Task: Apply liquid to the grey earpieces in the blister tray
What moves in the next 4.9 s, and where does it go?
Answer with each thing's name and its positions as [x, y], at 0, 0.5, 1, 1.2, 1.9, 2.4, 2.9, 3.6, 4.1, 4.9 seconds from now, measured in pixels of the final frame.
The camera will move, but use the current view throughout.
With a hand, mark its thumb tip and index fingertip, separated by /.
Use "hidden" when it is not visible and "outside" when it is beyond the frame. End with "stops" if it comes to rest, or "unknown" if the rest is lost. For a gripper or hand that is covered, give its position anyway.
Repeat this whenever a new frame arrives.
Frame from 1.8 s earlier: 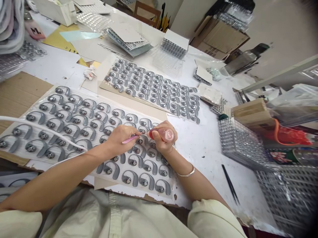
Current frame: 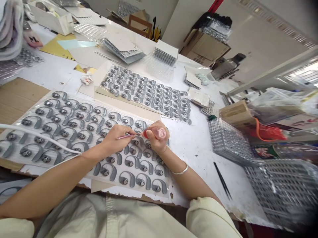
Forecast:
pink tweezers: [126, 136] [127, 138] [105, 114] [98, 100] [129, 135] [129, 139] stops
squeeze bottle of red liquid: [155, 134] [174, 118] [175, 117] [178, 117] [163, 115] [159, 121] stops
left hand: [135, 136]/[136, 136] [136, 138]/[136, 138] [126, 116]/[123, 112] [120, 105]/[118, 99] [133, 130]/[140, 130] [136, 130]/[139, 131] stops
right hand: [149, 130]/[150, 131] [185, 106]/[176, 113] [188, 107]/[177, 114] [189, 107]/[177, 112] [162, 108]/[161, 111] [153, 118]/[155, 117] [149, 119]/[151, 118] [149, 119]/[151, 118] [150, 119]/[152, 118] [151, 120]/[154, 117]

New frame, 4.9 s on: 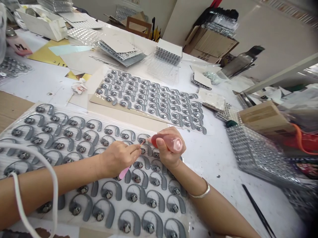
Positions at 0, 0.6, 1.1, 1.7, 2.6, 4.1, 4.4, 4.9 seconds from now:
pink tweezers: [127, 169] [126, 169] [126, 168] [127, 164] [128, 152] [127, 146] stops
squeeze bottle of red liquid: [166, 142] [165, 142] [167, 143] [167, 145] [169, 144] [166, 147] [165, 147] [179, 133]
left hand: [137, 153]/[140, 152] [137, 151]/[140, 152] [138, 152]/[140, 152] [135, 151]/[139, 151] [137, 148]/[140, 148] stops
right hand: [156, 138]/[160, 134] [156, 137]/[159, 134] [157, 138]/[160, 137] [156, 141]/[159, 142] [159, 140]/[162, 142] [155, 143]/[158, 145] [154, 143]/[157, 144] [181, 124]/[178, 131]

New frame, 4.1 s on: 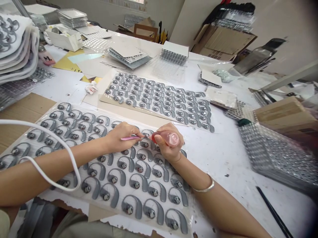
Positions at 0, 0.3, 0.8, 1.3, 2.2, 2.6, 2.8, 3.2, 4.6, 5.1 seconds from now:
pink tweezers: [131, 138] [131, 138] [131, 137] [135, 136] [149, 162] stops
squeeze bottle of red liquid: [166, 138] [166, 138] [179, 125] [204, 124] [187, 140] [185, 140] [185, 140] [185, 140] [188, 142] [189, 142]
left hand: [140, 139]/[143, 139] [140, 139]/[144, 139] [140, 139]/[143, 139] [147, 138]/[148, 137] [156, 149]/[158, 150] stops
right hand: [156, 135]/[158, 137] [155, 135]/[158, 136] [179, 116]/[179, 125] [216, 111]/[209, 120] [177, 135]/[179, 137] [175, 135]/[177, 138] [175, 135]/[177, 138] [175, 136]/[177, 139] [176, 137]/[179, 140] [178, 136]/[179, 140]

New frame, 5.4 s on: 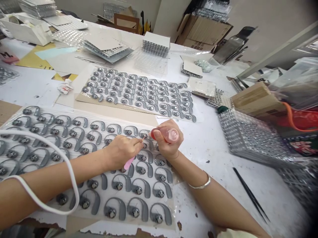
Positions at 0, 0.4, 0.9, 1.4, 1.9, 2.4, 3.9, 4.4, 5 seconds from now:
pink tweezers: [131, 161] [130, 160] [132, 151] [130, 141] [128, 137] [128, 137] hidden [70, 163] [75, 162]
squeeze bottle of red liquid: [165, 134] [166, 135] [165, 137] [165, 137] [164, 138] [163, 139] [179, 118] stops
left hand: [137, 146]/[140, 146] [136, 146]/[140, 145] [136, 144]/[141, 144] [139, 140]/[142, 141] stops
right hand: [155, 130]/[158, 133] [155, 131]/[158, 134] [153, 133]/[158, 136] [153, 133]/[158, 135] [153, 134]/[157, 136] [152, 135]/[156, 138] [187, 107]/[179, 114] [186, 107]/[175, 113] [185, 107]/[175, 114]

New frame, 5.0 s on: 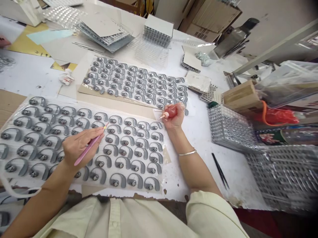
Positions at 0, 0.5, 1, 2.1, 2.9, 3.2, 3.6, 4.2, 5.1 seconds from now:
pink tweezers: [89, 147] [64, 151] outside [62, 148] [124, 155] [125, 159] stops
squeeze bottle of red liquid: [171, 112] [176, 113] [185, 160] [186, 138] [162, 139] [155, 138] [152, 137] stops
left hand: [102, 135]/[105, 131] [78, 138]/[79, 132] [21, 139]/[13, 135] [79, 135]/[78, 129] [126, 145]/[135, 142] stops
right hand: [180, 102]/[171, 108] [193, 103]/[177, 106] [190, 149]/[182, 156] [197, 129]/[180, 131] [157, 136]/[160, 133] [150, 135]/[153, 133] [146, 134]/[149, 133] stops

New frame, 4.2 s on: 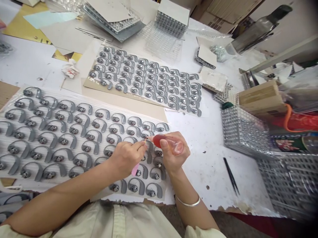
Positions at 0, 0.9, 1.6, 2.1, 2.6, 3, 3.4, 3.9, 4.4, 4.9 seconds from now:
pink tweezers: [136, 167] [136, 166] [136, 166] [135, 165] [134, 161] [134, 154] [133, 151] [133, 150] [131, 147] [131, 145]
squeeze bottle of red liquid: [167, 143] [168, 142] [169, 143] [169, 144] [169, 147] [169, 148] [169, 149] [168, 149] [167, 150] [165, 150]
left hand: [137, 150]/[145, 147] [138, 150]/[146, 147] [137, 149]/[146, 147] [138, 149]/[145, 147] [137, 149]/[145, 147] [139, 146]/[145, 145] [140, 146]/[145, 144] [141, 145]/[144, 144] stops
right hand: [161, 139]/[163, 138] [161, 138]/[163, 137] [163, 140]/[166, 138] [162, 140]/[165, 140] [162, 142]/[166, 142] [161, 143]/[166, 143] [160, 145]/[166, 143] [160, 144]/[165, 143] [159, 145]/[164, 143] [158, 146]/[163, 143]

